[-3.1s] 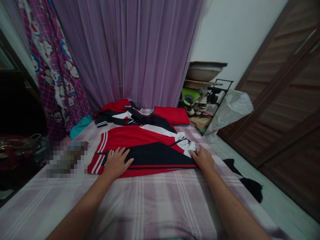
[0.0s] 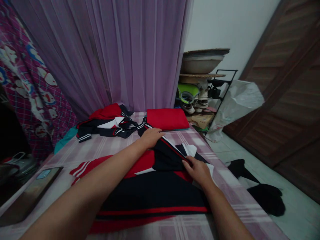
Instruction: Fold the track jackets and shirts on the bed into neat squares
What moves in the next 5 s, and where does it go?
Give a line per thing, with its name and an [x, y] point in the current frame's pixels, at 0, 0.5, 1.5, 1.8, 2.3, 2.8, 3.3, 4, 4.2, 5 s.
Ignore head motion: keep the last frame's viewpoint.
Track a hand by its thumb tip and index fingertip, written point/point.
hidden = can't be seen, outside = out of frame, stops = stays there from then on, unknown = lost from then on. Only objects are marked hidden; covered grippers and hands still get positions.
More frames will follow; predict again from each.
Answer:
red and navy track jacket with white collar: [149, 183] [143, 184] [146, 179] [141, 184] [142, 184] [139, 187] [143, 181] [141, 182] [142, 181] [139, 184]
left hand: [156, 139]/[164, 135] [137, 145]/[139, 144] unknown
right hand: [184, 161]/[184, 159] [186, 164]/[183, 162] [184, 156]/[182, 154] [174, 154]/[172, 150] [156, 181]/[157, 183] [137, 162]/[137, 158] [170, 160]/[169, 152] [178, 167]/[176, 161] [183, 158]/[187, 152] [169, 153]/[166, 146]

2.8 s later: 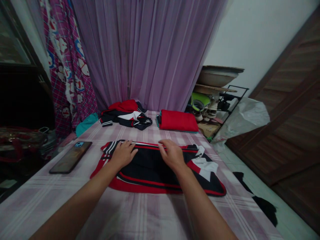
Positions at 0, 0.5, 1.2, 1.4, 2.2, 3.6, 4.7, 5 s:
left hand: [136, 150]/[135, 145] [141, 157]/[137, 146] [150, 167]/[152, 161] [172, 181]/[171, 170] [174, 172]/[175, 166] [133, 143]/[131, 142] [135, 151]/[135, 144] [136, 153]/[135, 145]
right hand: [160, 146]/[157, 144] [180, 154]/[180, 148] [189, 159]/[186, 155] [193, 153]/[196, 150] [183, 145]/[179, 140] [188, 142]/[187, 140] [163, 147]/[163, 140] [173, 153]/[173, 146]

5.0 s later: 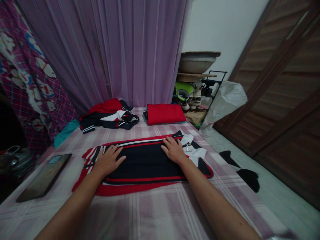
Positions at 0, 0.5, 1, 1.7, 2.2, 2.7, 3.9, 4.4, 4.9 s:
red and navy track jacket with white collar: [144, 162] [146, 160] [149, 161] [148, 162] [149, 164] [147, 165] [148, 163] [149, 162] [151, 162]
left hand: [124, 156]/[122, 147] [124, 156]/[121, 148] [125, 157]/[123, 148] [98, 165]/[95, 156] [85, 177]/[87, 178] [86, 178]/[85, 170] [118, 166]/[121, 160] [119, 167]/[121, 160] [101, 164]/[102, 157]
right hand: [162, 148]/[162, 141] [188, 141]/[185, 138] [171, 144]/[170, 137] [151, 158]/[150, 150] [154, 157]/[153, 150] [153, 159]/[151, 150] [164, 161]/[163, 162] [156, 151]/[156, 143] [143, 160]/[143, 150]

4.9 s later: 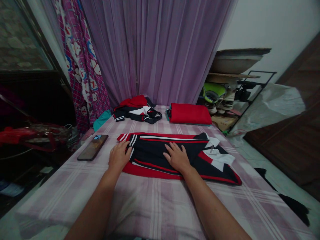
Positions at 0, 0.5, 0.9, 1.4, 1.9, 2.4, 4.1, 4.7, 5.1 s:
red and navy track jacket with white collar: [173, 156] [172, 156] [171, 155] [171, 156] [181, 154] [190, 156] [160, 148] stops
left hand: [130, 147]/[130, 142] [119, 153]/[115, 150] [118, 158]/[114, 161] [119, 159]/[114, 158] [174, 154]/[173, 145] [197, 163]/[197, 160] [141, 144]/[139, 151] [137, 150]/[132, 155] [142, 141]/[139, 145]
right hand: [165, 152]/[165, 143] [148, 143]/[146, 141] [131, 140]/[129, 134] [136, 135]/[133, 133] [171, 127]/[168, 128] [183, 138]/[180, 130] [182, 154]/[182, 163] [183, 155]/[184, 162] [179, 146]/[179, 151]

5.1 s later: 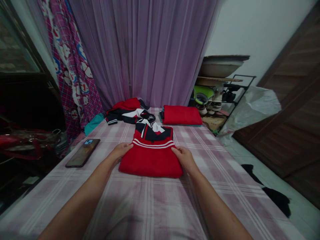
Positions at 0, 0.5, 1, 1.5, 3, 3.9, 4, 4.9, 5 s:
left hand: [135, 143]/[132, 148] [129, 151]/[126, 147] [129, 157]/[128, 149] [127, 165]/[130, 164] [138, 139]/[132, 134] [145, 143]/[143, 137] [142, 143]/[140, 137] [145, 145]/[144, 139] [143, 145]/[141, 139]
right hand: [171, 147]/[171, 152] [179, 157]/[180, 157] [178, 156]/[177, 151] [182, 164]/[180, 157] [170, 142]/[173, 137] [158, 144]/[160, 139] [160, 144]/[162, 139] [158, 147]/[159, 141] [160, 147]/[161, 141]

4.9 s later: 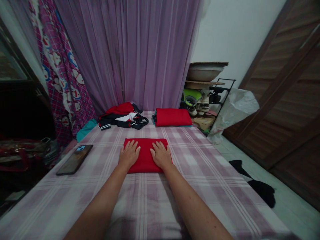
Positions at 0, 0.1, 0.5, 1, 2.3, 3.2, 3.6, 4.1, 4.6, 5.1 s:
red and navy track jacket with white collar: [146, 155] [146, 155] [146, 155] [146, 156] [174, 114] stops
red, navy and white jacket with white piping: [122, 115] [122, 115] [122, 115] [122, 115] [122, 115] [121, 116] [120, 117] [120, 112] [132, 139] [144, 134]
left hand: [139, 148]/[138, 142] [137, 148]/[135, 142] [128, 152]/[127, 145] [124, 154]/[122, 154] unknown
right hand: [152, 149]/[153, 143] [153, 149]/[154, 143] [160, 151]/[160, 145] [166, 153]/[169, 154] [169, 114]/[172, 110] [164, 134]/[163, 131] [164, 134]/[163, 134] [165, 133]/[163, 134] [164, 143]/[163, 142] [182, 135]/[181, 134]

